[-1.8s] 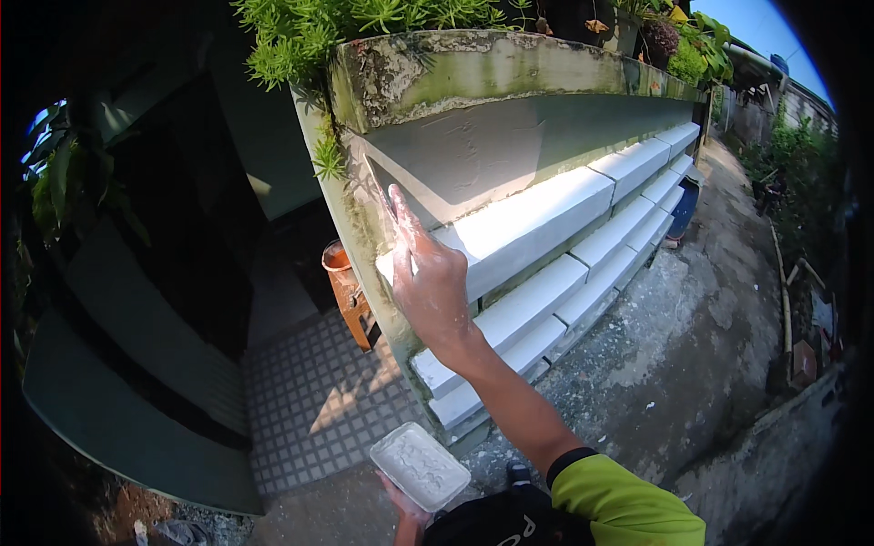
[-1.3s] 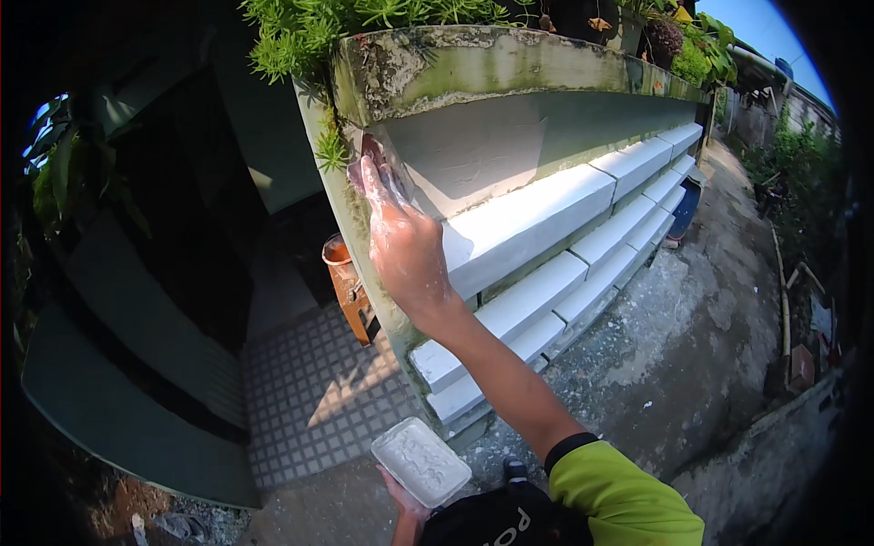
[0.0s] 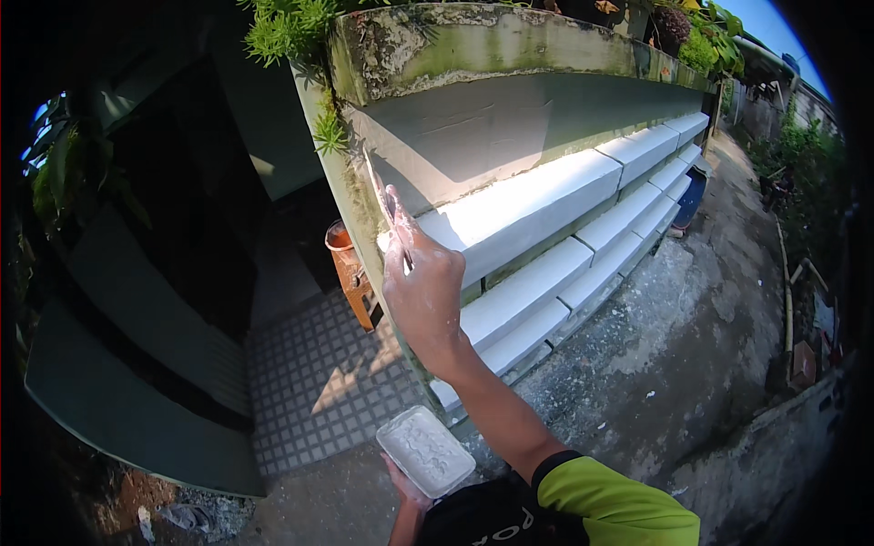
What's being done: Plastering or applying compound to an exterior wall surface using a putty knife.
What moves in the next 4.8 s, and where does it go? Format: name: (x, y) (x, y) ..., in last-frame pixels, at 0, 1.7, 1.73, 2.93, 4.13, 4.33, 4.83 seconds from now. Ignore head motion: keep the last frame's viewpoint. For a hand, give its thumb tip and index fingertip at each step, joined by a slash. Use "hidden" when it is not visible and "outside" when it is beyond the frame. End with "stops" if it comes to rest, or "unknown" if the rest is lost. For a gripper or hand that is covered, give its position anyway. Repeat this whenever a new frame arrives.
red plastic putty scraper: (381, 195) (333, 224) (347, 221) (347, 219) (498, 210) (511, 178) (499, 160)
right hand: (404, 241)/(406, 187) (342, 266)/(349, 216) (350, 265)/(360, 213) (344, 258)/(338, 216) (551, 219)/(526, 170) (555, 198)/(526, 138) (533, 145)/(522, 126)

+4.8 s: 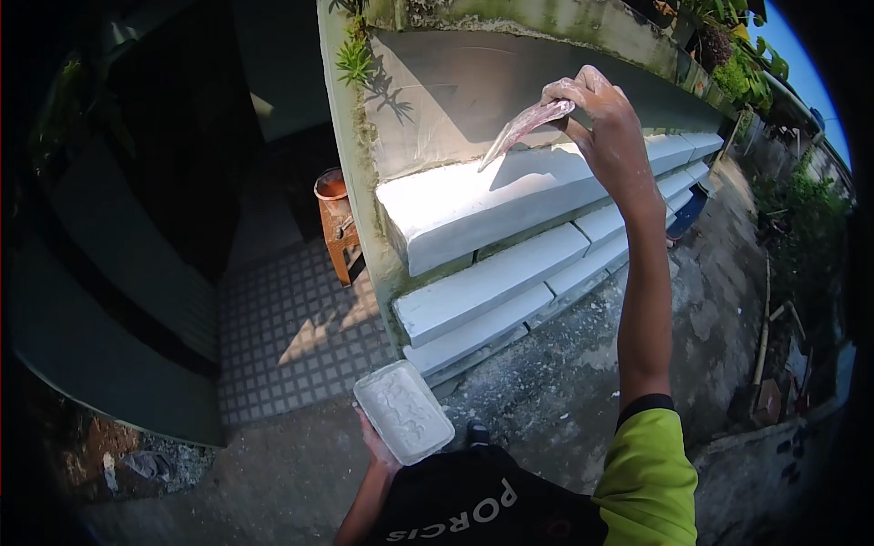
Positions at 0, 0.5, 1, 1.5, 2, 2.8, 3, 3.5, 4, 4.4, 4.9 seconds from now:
red plastic putty scraper: (522, 127) (452, 130) (435, 142) (453, 140) (482, 134) (525, 126) (542, 134) (556, 128) (566, 126) (576, 128) (570, 117)
rectangular plastic tub of white putty: (404, 411) (409, 415) (422, 405) (429, 400) (442, 393) (453, 377) stops
left hand: (351, 409)/(388, 385) (358, 417)/(393, 390) (373, 411)/(402, 383) (381, 407)/(408, 379) (395, 400)/(421, 371) (409, 384)/(432, 356) stops
right hand: (560, 119)/(553, 96) (478, 128)/(465, 93) (457, 135)/(442, 117) (480, 129)/(465, 112) (508, 125)/(491, 103) (553, 114)/(539, 98) (561, 121)/(549, 106) (576, 120)/(569, 106) (588, 118)/(581, 106) (597, 123)/(590, 112) (588, 110)/(584, 96)

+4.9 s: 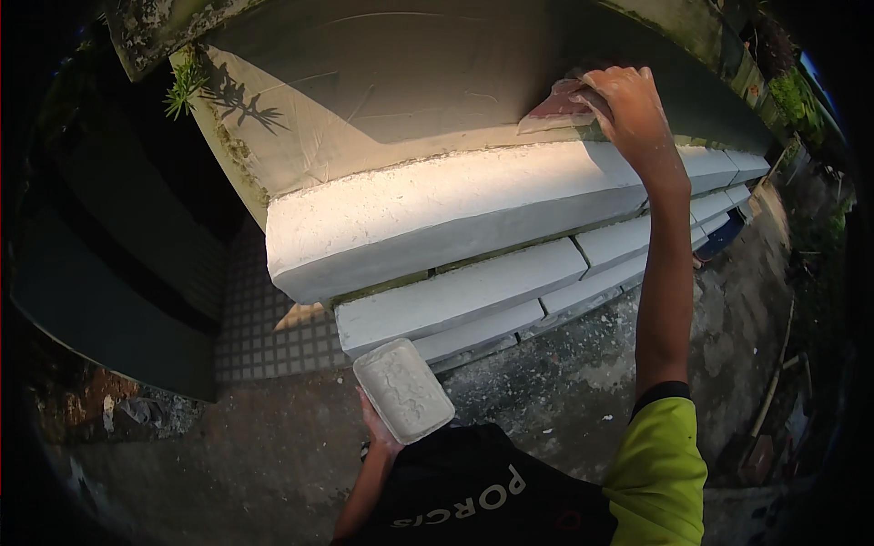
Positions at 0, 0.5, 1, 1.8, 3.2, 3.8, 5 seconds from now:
red plastic putty scraper: (560, 108) (563, 183) (394, 388) (356, 409) (358, 428) (380, 424) (330, 366)
rectangular plastic tub of white putty: (403, 392) (399, 390) (393, 399) (370, 411) (362, 420) (365, 422) (349, 421)
left hand: (354, 389)/(388, 366) (348, 390)/(390, 365) (340, 392)/(383, 374) (320, 393)/(370, 384) (311, 408)/(360, 397) (315, 410)/(359, 398) (297, 402)/(338, 384)
right hand: (588, 100)/(580, 80) (600, 199)/(618, 172) (414, 386)/(398, 372) (385, 428)/(374, 406) (372, 418)/(371, 412) (399, 411)/(398, 409) (356, 354)/(357, 328)

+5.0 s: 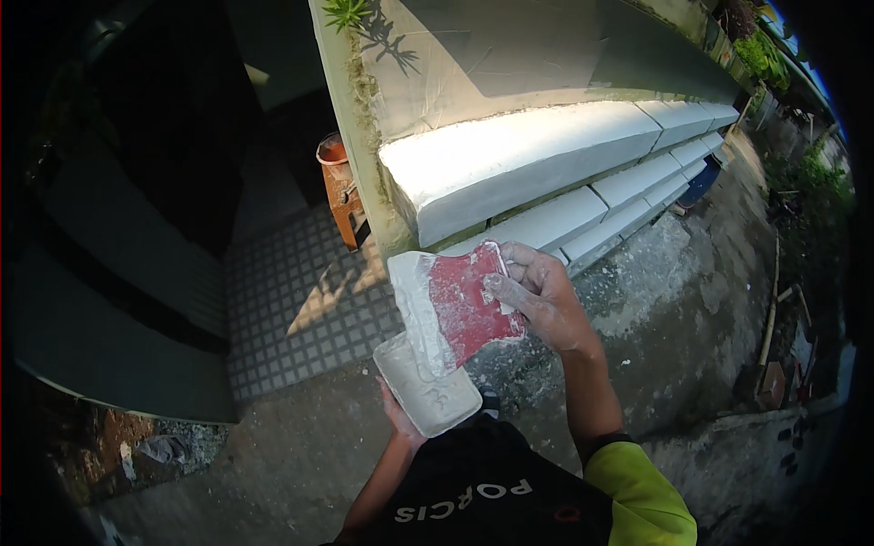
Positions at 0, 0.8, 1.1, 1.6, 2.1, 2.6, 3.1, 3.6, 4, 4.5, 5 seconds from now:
red plastic putty scraper: (457, 303) (454, 99) (461, 84) (462, 84) (473, 97) (504, 99) (632, 104) (621, 32) (655, 67) (645, 81) (623, 75)
rectangular plastic tub of white putty: (429, 386) (420, 377) (419, 379) hidden hidden hidden (421, 382) (440, 376) stops
right hand: (490, 281)/(478, 261) (474, 109)/(502, 79) (478, 80)/(503, 69) (482, 88)/(509, 77) (487, 111)/(524, 92) (518, 109)/(548, 99) (655, 123)/(662, 115) (614, 56)/(621, 44) (647, 94)/(662, 72) (633, 108)/(656, 84) (618, 97)/(645, 66)

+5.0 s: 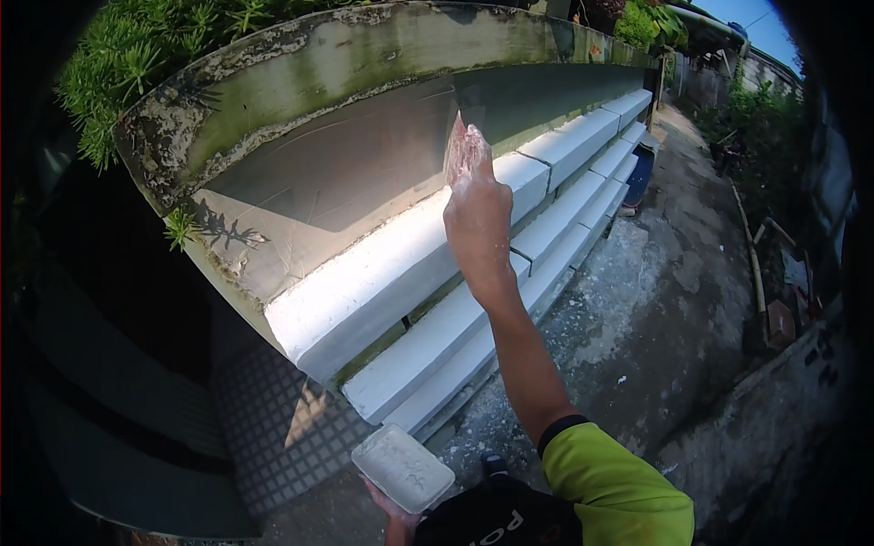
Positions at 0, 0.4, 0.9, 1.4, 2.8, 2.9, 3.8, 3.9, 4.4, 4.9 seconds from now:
red plastic putty scraper: (460, 150) (419, 119) (432, 108) (447, 114) (283, 227) (265, 240) (328, 242) (332, 238) (335, 261) (348, 222)
right hand: (464, 175)/(480, 128) (430, 165)/(424, 153) (431, 151)/(432, 146) (450, 155)/(442, 127) (294, 282)/(280, 220) (273, 295)/(258, 233) (331, 270)/(361, 199) (326, 272)/(359, 190) (351, 297)/(354, 212) (348, 268)/(364, 186)

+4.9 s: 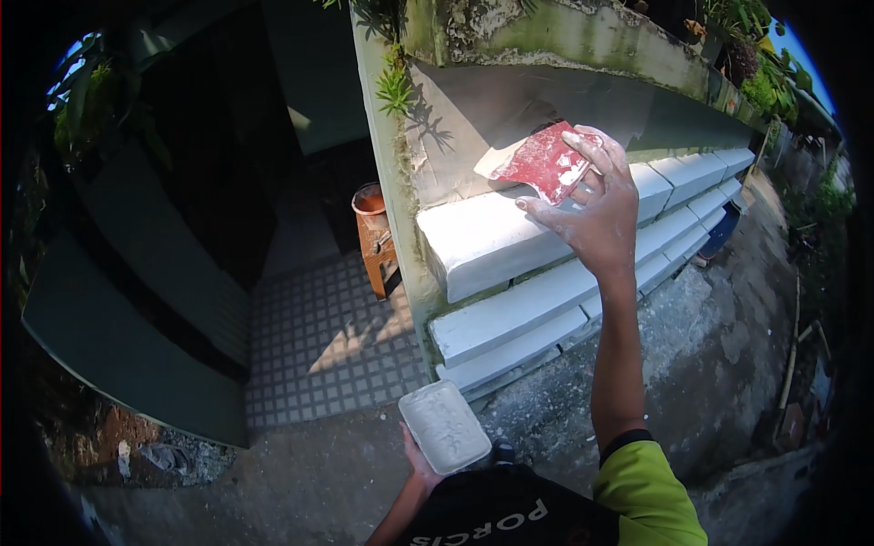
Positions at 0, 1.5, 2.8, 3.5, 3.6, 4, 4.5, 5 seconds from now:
red plastic putty scraper: (544, 161) (517, 123) (602, 127) (556, 121) (502, 125) (635, 114) (604, 121) (634, 120)
rectangular plastic tub of white putty: (445, 427) hidden (438, 429) hidden hidden hidden (457, 423) (481, 412)
right hand: (530, 200)/(565, 138) (528, 130)/(548, 132) (603, 124)/(605, 129) (567, 123)/(573, 130) (531, 132)/(546, 138) (640, 126)/(646, 140) (620, 129)/(629, 135) (647, 125)/(649, 141)

